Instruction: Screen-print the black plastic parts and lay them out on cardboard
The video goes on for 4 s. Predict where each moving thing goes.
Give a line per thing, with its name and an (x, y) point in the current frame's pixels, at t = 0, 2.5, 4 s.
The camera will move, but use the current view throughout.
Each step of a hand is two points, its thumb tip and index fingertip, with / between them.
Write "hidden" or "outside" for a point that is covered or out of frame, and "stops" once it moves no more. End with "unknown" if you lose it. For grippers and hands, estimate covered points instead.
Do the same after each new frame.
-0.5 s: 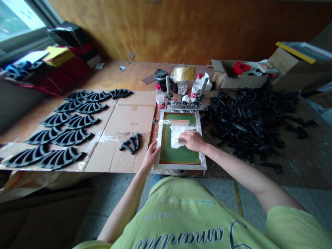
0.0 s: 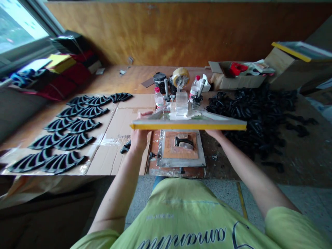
screen-printing frame with green mesh: (186, 120) (182, 138) (184, 136)
left hand: (141, 113)/(152, 115) (146, 134)/(155, 135) (147, 130)/(154, 131)

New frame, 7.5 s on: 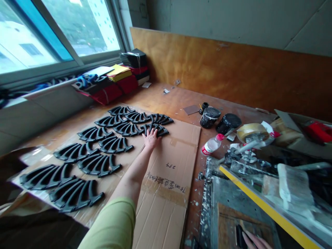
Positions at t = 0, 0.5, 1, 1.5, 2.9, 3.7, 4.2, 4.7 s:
screen-printing frame with green mesh: (278, 197) (278, 197) (253, 219) (237, 225) outside outside outside outside
ink-covered squeegee: (293, 188) (293, 188) (293, 188) (256, 222) hidden hidden hidden (255, 198)
black plastic handle part: hidden (237, 233) hidden hidden (253, 246) (175, 209) outside outside
left hand: (161, 137)/(158, 131) (206, 165)/(203, 161) outside/(249, 235) (222, 241)/(208, 213) (291, 243)/(266, 212) (182, 222)/(171, 223) (260, 232)/(240, 200) outside/(231, 245)

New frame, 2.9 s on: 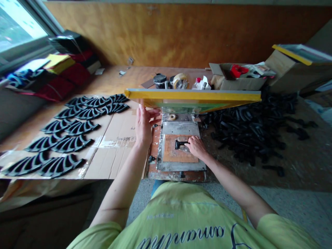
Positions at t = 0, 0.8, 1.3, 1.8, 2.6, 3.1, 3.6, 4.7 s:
screen-printing frame with green mesh: (189, 101) (186, 99) (186, 99) (182, 145) (179, 144) (180, 144) (190, 99) (192, 97)
ink-covered squeegee: hidden hidden hidden (181, 121) (182, 150) (178, 129) hidden hidden
black plastic handle part: (181, 145) (138, 149) (137, 153) stops
black plastic handle part: hidden (229, 130) (183, 143) hidden hidden hidden (181, 144) (133, 150)
left hand: (141, 107)/(150, 108) (145, 154)/(140, 159) (142, 114)/(147, 113) (151, 143)/(156, 141) (159, 151)/(158, 148) (159, 151)/(157, 145) (139, 102)/(152, 105) (141, 149)/(137, 154)
right hand: (185, 144)/(188, 144) (225, 127)/(228, 132) (189, 143)/(183, 140) (203, 134)/(199, 134) (182, 151)/(183, 152) (177, 133)/(175, 124) (190, 141)/(193, 140) (201, 140)/(200, 138)

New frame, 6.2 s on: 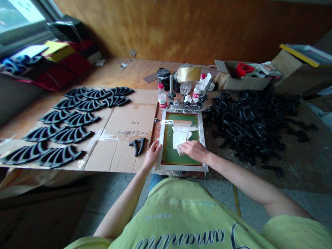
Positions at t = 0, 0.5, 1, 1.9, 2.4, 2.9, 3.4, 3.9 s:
screen-printing frame with green mesh: (181, 140) (182, 140) (194, 113) (198, 93) (198, 93) (186, 137) (181, 140) (181, 140)
ink-covered squeegee: (182, 148) (185, 139) (187, 98) (187, 98) (187, 98) (187, 98) (182, 137) (181, 147)
black plastic handle part: hidden hidden (185, 142) (156, 145) (131, 148) stops
black plastic handle part: hidden hidden hidden (224, 143) (182, 141) hidden hidden hidden
left hand: (161, 145)/(160, 141) (161, 145)/(160, 141) (144, 106)/(156, 106) unknown
right hand: (183, 147)/(183, 149) (182, 142)/(180, 140) (204, 123)/(204, 125) (222, 143)/(225, 141) (191, 144)/(184, 139) unknown

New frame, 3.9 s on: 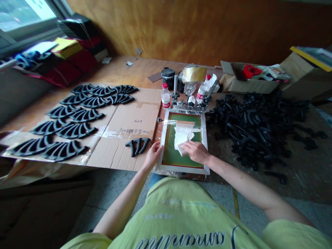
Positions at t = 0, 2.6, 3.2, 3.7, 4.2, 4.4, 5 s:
screen-printing frame with green mesh: (183, 140) (189, 140) (183, 140) (183, 141) (200, 115) (204, 95) (206, 93)
ink-covered squeegee: (183, 148) (188, 114) (184, 149) (186, 137) (193, 96) stops
black plastic handle part: hidden hidden hidden hidden (186, 142) (185, 142) (123, 150)
left hand: (163, 145)/(163, 143) (154, 130)/(160, 130) (164, 145)/(162, 141) (164, 145)/(162, 141) (150, 104)/(160, 108) (152, 102)/(160, 104) (132, 149)/(137, 153)
right hand: (186, 147)/(183, 147) (212, 127)/(205, 122) (189, 147)/(185, 148) (184, 141)/(182, 136) (197, 135)/(200, 135) (190, 142)/(192, 141) (215, 136)/(216, 136)

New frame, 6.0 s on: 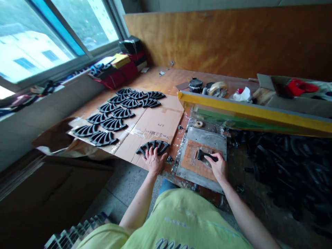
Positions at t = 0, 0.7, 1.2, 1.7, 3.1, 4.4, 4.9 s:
screen-printing frame with green mesh: (244, 116) (244, 116) (244, 116) (244, 116) (203, 155) (230, 112) (230, 112)
ink-covered squeegee: (221, 110) (221, 110) (221, 110) hidden (202, 164) hidden hidden
black plastic handle part: (164, 147) (156, 122) (150, 111) stops
black plastic handle part: (159, 147) (153, 120) (147, 111) stops
black plastic handle part: (153, 146) (148, 117) (142, 110) (143, 112) stops
black plastic handle part: (147, 147) (141, 113) (137, 108) (139, 112) stops
black plastic handle part: (142, 150) (140, 115) (134, 110) (135, 113) stops
black plastic handle part: (205, 156) (199, 150) (200, 152) (199, 153) hidden (168, 141) (159, 150)
left hand: (166, 153)/(157, 148) (154, 128)/(152, 123) (149, 116)/(146, 113) (169, 106)/(171, 106) (182, 153)/(180, 147) (173, 147)/(172, 154) (170, 130)/(170, 133)
right hand: (205, 155)/(209, 157) (203, 158)/(204, 156) (204, 158)/(208, 156) (194, 162)/(193, 151) (202, 163)/(199, 163) (233, 157)/(232, 158) (219, 157)/(214, 150)

